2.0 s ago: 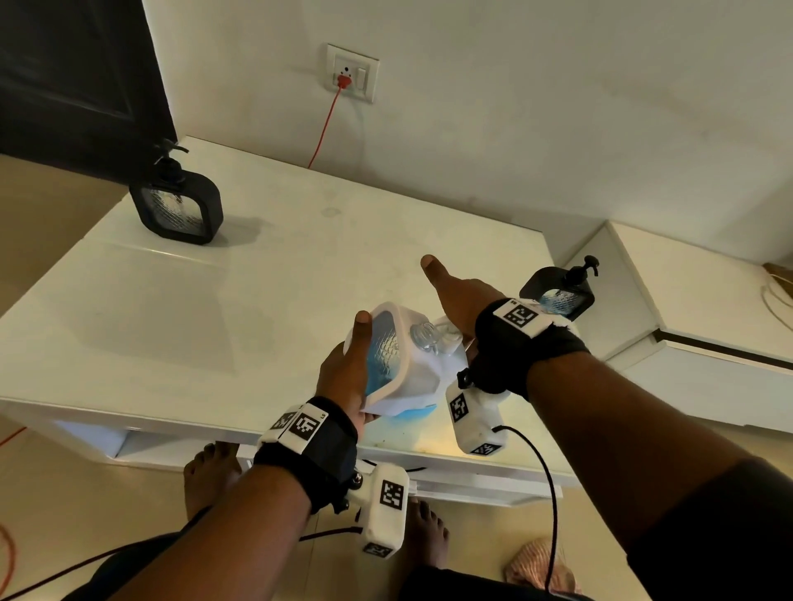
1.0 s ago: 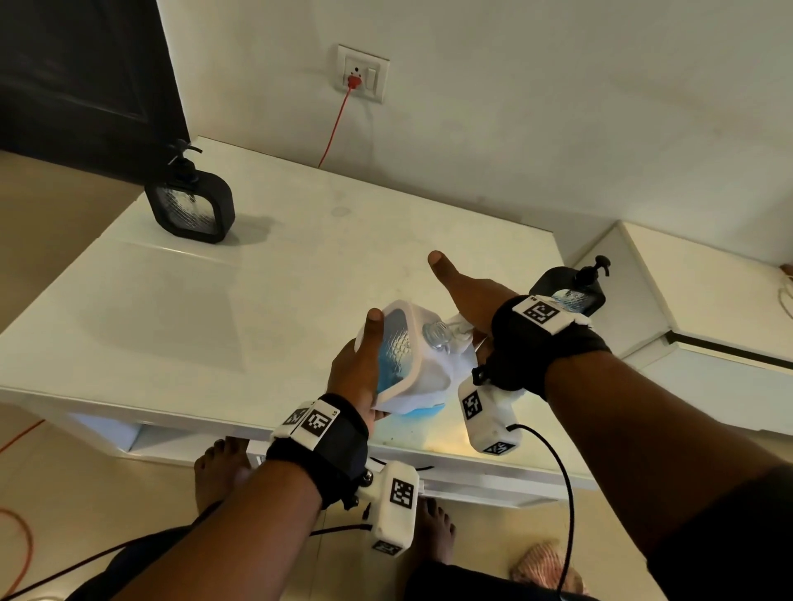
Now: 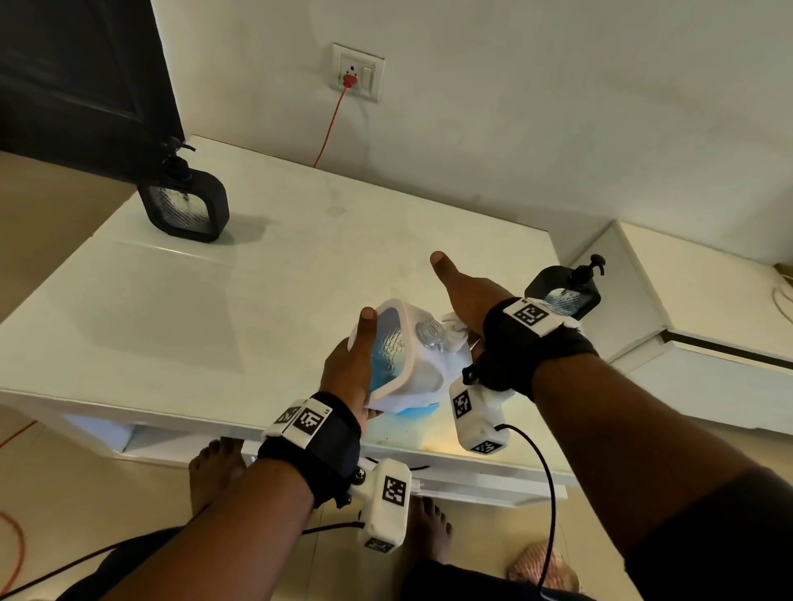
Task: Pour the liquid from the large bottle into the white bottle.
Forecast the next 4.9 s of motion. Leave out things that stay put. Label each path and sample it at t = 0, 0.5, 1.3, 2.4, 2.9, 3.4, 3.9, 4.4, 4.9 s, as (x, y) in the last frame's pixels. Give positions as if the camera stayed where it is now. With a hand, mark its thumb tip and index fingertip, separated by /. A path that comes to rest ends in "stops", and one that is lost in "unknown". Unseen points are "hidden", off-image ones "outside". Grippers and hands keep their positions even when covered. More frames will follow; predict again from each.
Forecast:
right hand: (435, 250)/(452, 313) (435, 267)/(457, 314) (432, 258)/(445, 311) (433, 259)/(447, 315) (438, 242)/(446, 304) (432, 259)/(450, 317) (435, 251)/(451, 317) (434, 257)/(449, 317) (436, 250)/(449, 316)

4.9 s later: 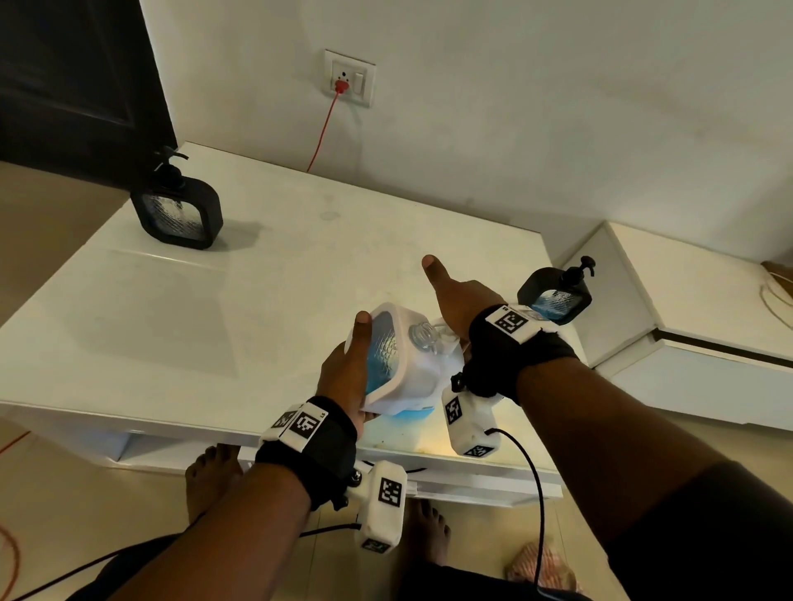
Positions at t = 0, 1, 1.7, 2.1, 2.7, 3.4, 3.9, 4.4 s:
right hand: (428, 256)/(442, 320) (430, 266)/(445, 314) (428, 272)/(444, 313) (427, 260)/(443, 319) (429, 266)/(443, 314) (428, 256)/(442, 320) (435, 270)/(449, 312) (429, 255)/(442, 318)

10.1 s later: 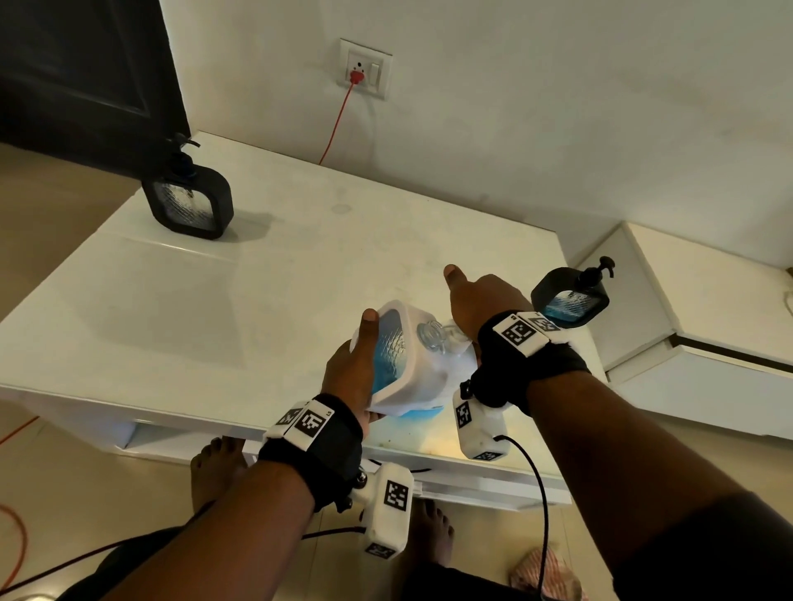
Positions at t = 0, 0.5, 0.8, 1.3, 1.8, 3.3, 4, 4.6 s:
right hand: (452, 267)/(466, 304) (443, 248)/(458, 310) (448, 260)/(463, 307) (442, 260)/(463, 314) (439, 262)/(456, 318) (436, 259)/(456, 319) (438, 260)/(458, 321) (437, 248)/(457, 313)

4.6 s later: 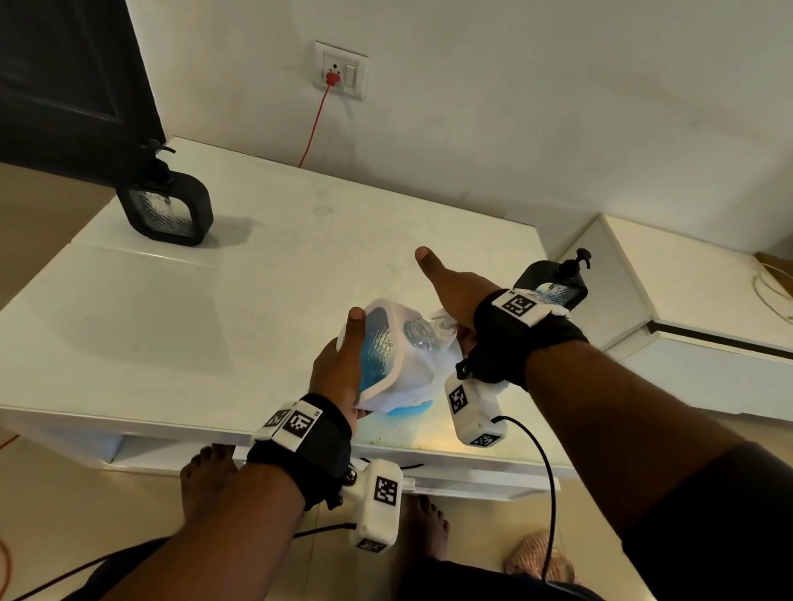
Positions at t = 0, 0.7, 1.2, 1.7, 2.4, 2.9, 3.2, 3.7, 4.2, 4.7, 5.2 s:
right hand: (417, 247)/(439, 309) (424, 265)/(444, 311) (418, 251)/(438, 311) (422, 263)/(441, 313) (425, 258)/(441, 311) (419, 251)/(439, 311) (422, 253)/(440, 311) stops

